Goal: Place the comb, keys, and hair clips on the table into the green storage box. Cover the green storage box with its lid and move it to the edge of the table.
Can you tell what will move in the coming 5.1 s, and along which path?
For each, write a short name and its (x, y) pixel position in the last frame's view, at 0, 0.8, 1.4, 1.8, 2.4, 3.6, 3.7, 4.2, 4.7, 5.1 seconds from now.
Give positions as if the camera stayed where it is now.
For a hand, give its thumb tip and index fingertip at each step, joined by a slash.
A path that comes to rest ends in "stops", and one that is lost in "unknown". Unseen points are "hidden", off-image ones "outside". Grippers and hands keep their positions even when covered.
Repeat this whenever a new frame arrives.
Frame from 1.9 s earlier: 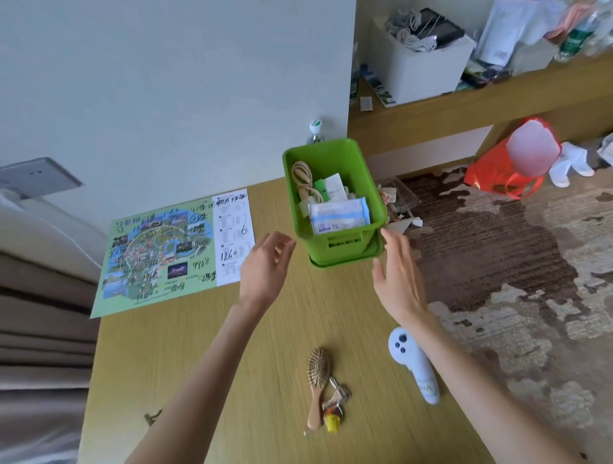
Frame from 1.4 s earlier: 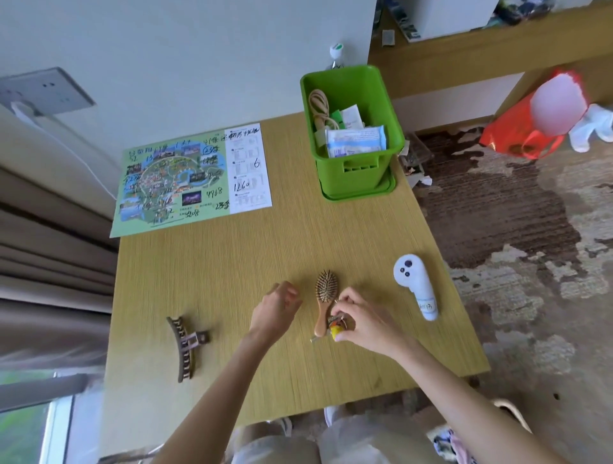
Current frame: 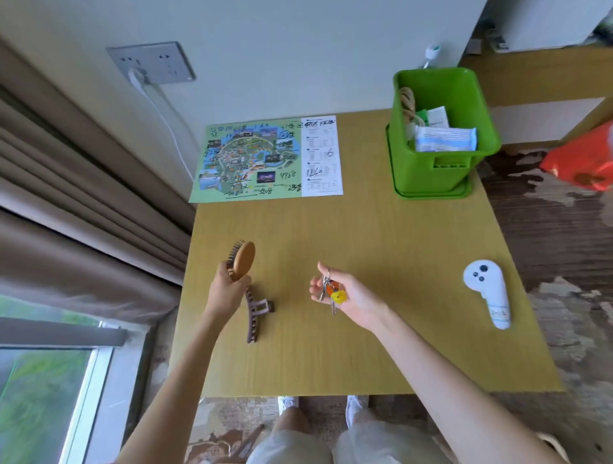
green storage box: (441, 129) (441, 129) (441, 129) (441, 129) (441, 129) (434, 128) (434, 127) (364, 134) (339, 163) (340, 165)
green box lid: (429, 177) (429, 177) (429, 177) (429, 177) (429, 177) (429, 177) (429, 177) (429, 177) (429, 177) (429, 152)
wooden hairbrush: (239, 263) (227, 268) (359, 131) (395, 86) (404, 81) (445, 104) (445, 104) (375, 111) (346, 144) (346, 144)
brown hair claw clip: (256, 312) (266, 296) (431, 119) (458, 86) (450, 91) (459, 99) (459, 99) (389, 108) (360, 138) (360, 138)
blue and white tissue pack: (444, 140) (444, 140) (444, 140) (444, 140) (444, 140) (444, 140) (444, 140) (375, 154) (349, 183) (349, 183)
left hand: (247, 278)/(239, 270) (220, 283)/(216, 271) (359, 138)/(355, 134) (402, 83)/(394, 83) (405, 72)/(414, 70) (400, 113)/(395, 102) (398, 113)/(395, 102) (331, 123)/(328, 106) (305, 156)/(299, 144) (305, 156)/(299, 141)
right hand: (315, 269)/(317, 281) (281, 290)/(283, 296) (451, 119)/(453, 124) (469, 78)/(477, 85) (446, 92)/(458, 84) (475, 122)/(476, 120) (474, 120)/(475, 121) (406, 128)/(412, 114) (376, 148)/(373, 149) (403, 199)/(406, 191)

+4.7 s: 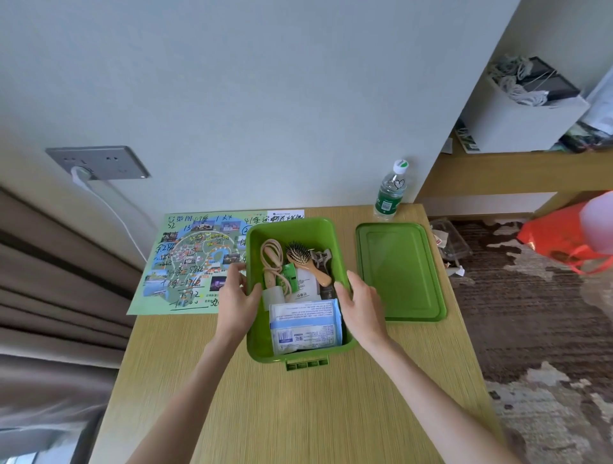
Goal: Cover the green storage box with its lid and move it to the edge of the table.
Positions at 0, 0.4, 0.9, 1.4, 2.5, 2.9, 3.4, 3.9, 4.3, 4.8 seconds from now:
green storage box: (298, 290) (299, 292) (298, 291) (300, 294) (300, 308) stops
green box lid: (399, 271) (400, 271) (397, 262) (376, 236) (301, 273) (302, 279) (303, 280) (304, 283) (310, 290) (310, 295)
left hand: (258, 284)/(251, 270) (258, 284)/(252, 267) (259, 283)/(250, 268) (270, 276)/(246, 263) (254, 285)/(245, 268) (256, 289)/(248, 273) (257, 294)/(246, 276) (260, 253)/(246, 226) (270, 240)/(263, 213) (271, 241)/(265, 217)
right hand: (337, 282)/(335, 279) (372, 326)/(376, 313) (394, 312)/(382, 306) (408, 257)/(411, 261) (351, 314)/(359, 296) (353, 320)/(357, 304) (353, 325)/(355, 307) (322, 269)/(334, 241) (312, 238)/(323, 211) (311, 239)/(323, 214)

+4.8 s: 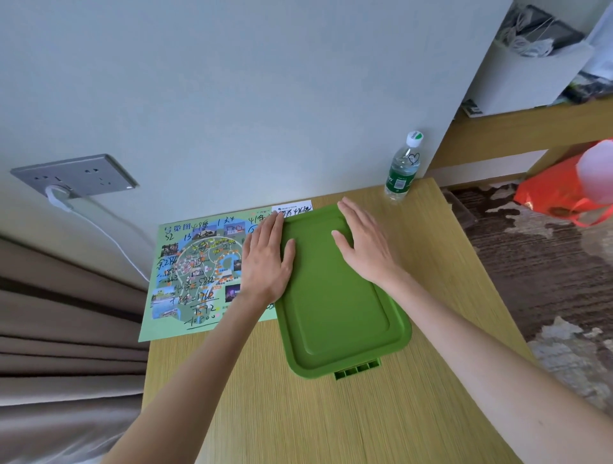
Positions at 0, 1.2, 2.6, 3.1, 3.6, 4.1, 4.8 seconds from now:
green storage box: (337, 306) (345, 304) (341, 337) (267, 271) (194, 248) (219, 240) (194, 225)
green box lid: (336, 290) (345, 297) (341, 326) (263, 257) (187, 236) (212, 229) (187, 214)
left hand: (290, 239)/(279, 213) (266, 249)/(264, 253) (254, 297)/(259, 326) (171, 242)/(183, 275) (104, 229)/(117, 265) (138, 221)/(138, 248) (116, 205)/(115, 232)
right hand: (335, 231)/(342, 202) (397, 265)/(423, 282) (412, 298)/(426, 323) (331, 215)/(352, 245) (239, 200)/(264, 217) (262, 197)/(281, 212) (237, 184)/(256, 201)

